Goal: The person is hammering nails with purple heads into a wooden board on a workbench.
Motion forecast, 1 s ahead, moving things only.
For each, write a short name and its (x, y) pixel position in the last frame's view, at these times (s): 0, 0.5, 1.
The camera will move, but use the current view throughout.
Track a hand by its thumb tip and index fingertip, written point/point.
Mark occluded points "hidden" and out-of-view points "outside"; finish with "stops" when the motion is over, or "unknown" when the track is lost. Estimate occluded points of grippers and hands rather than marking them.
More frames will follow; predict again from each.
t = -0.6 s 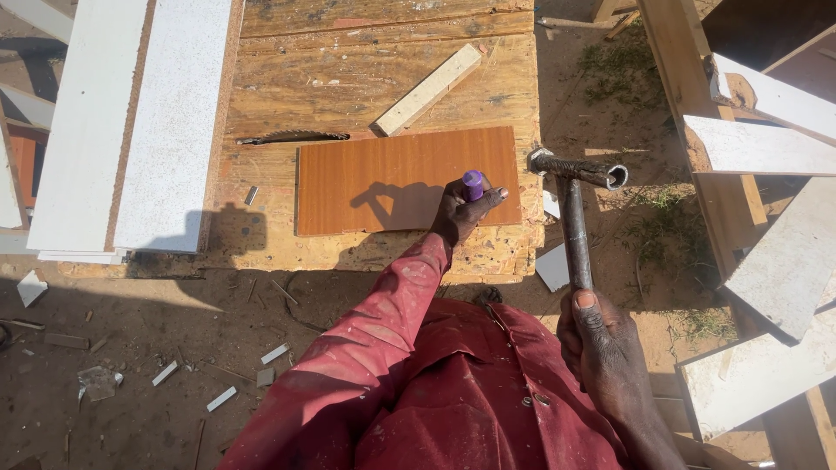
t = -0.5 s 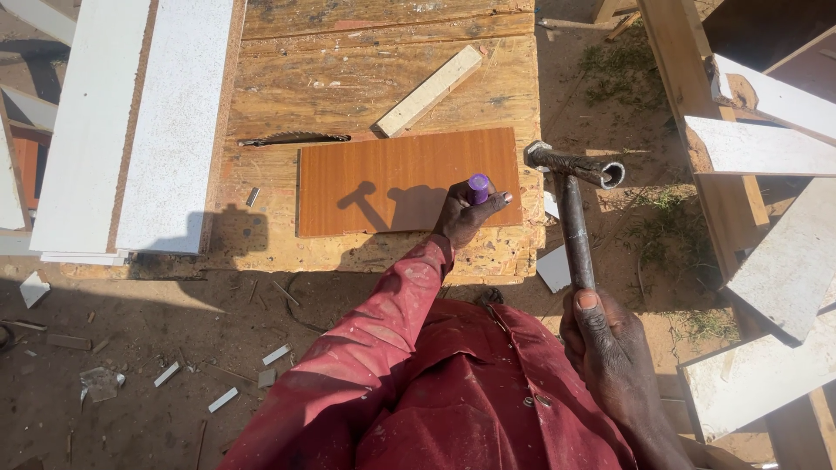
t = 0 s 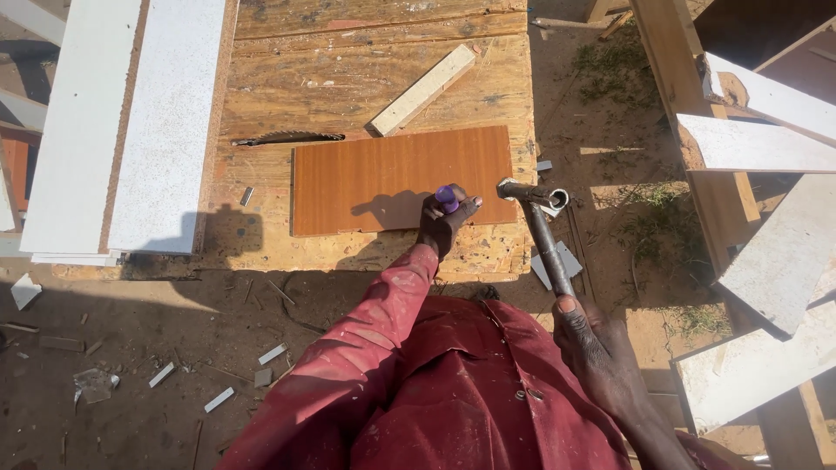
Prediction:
metal hammer with pipe head: (541, 232) (570, 243) (541, 301)
purple-headed punch tool: (447, 198) (461, 206) (477, 226)
left hand: (482, 208)/(466, 218) (494, 208)/(477, 219) (505, 224)/(488, 235)
right hand: (565, 305)/(578, 346) (582, 308)/(574, 349) (563, 345)/(561, 359)

